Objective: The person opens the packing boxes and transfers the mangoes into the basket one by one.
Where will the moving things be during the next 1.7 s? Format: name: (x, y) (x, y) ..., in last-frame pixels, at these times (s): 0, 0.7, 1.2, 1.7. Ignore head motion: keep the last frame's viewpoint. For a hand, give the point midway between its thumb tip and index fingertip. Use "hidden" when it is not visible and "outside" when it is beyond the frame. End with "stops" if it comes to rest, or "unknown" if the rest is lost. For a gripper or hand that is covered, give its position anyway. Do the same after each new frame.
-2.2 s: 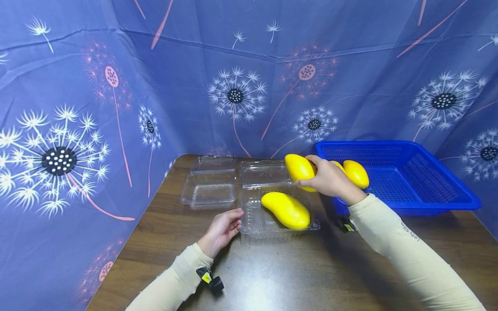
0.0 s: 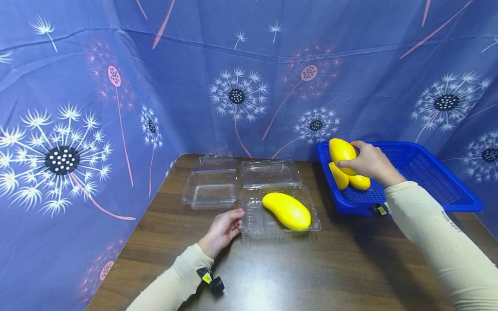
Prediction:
small yellow mango: (343, 156) (358, 159) (366, 162) (376, 163)
right hand: (351, 153) (368, 156) (375, 159) (382, 162)

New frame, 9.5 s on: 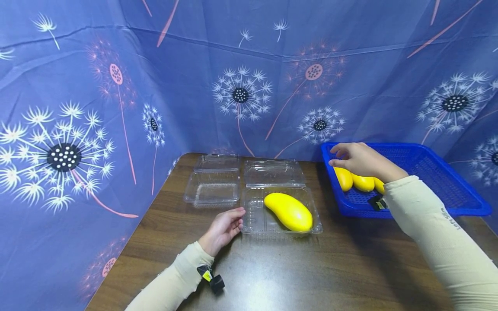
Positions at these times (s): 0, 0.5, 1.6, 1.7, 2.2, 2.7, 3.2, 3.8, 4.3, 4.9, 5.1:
right hand: (335, 158) (328, 162) (316, 171) (314, 172) (306, 178) (298, 183) (292, 188) (289, 195) (287, 204) (289, 209) (289, 210)

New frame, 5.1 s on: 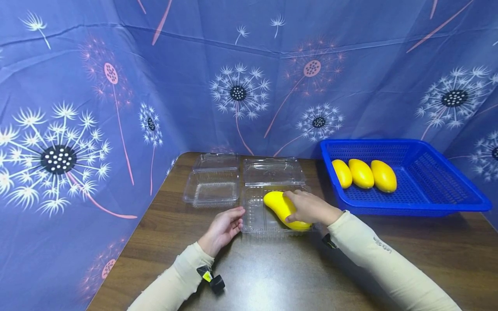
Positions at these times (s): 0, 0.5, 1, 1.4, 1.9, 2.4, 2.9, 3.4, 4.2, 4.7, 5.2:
large curved yellow mango: (289, 210) (289, 211) (288, 210) (288, 211) (285, 211) (285, 207) (289, 200) (294, 192) (301, 182) (307, 177) (314, 173)
right hand: (289, 209) (288, 209) (286, 209) (285, 209) (285, 209) (285, 204) (290, 197) (296, 188) (305, 178) (310, 173) (317, 169)

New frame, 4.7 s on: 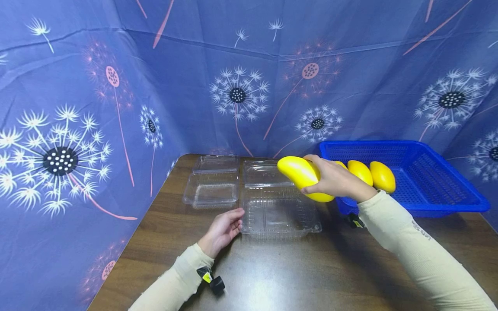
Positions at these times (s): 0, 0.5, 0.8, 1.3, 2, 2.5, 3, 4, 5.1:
large curved yellow mango: (306, 178) (313, 174) (316, 173) (321, 169) (329, 164) (334, 161) (340, 161) (347, 164) (347, 171)
right hand: (309, 174) (315, 170) (319, 168) (324, 164) (332, 160) (338, 156) (344, 155) (350, 160) (350, 169)

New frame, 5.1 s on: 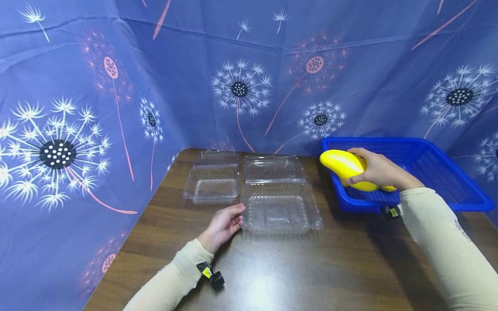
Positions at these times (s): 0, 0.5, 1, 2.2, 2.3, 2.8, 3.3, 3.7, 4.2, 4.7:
large curved yellow mango: (350, 169) (355, 171) (361, 172) (368, 182) (368, 181) (369, 185) (368, 186) (368, 187) (368, 189) (371, 193)
right hand: (353, 167) (359, 168) (363, 170) (370, 180) (370, 180) (372, 183) (372, 187) (371, 187) (369, 188) (367, 179)

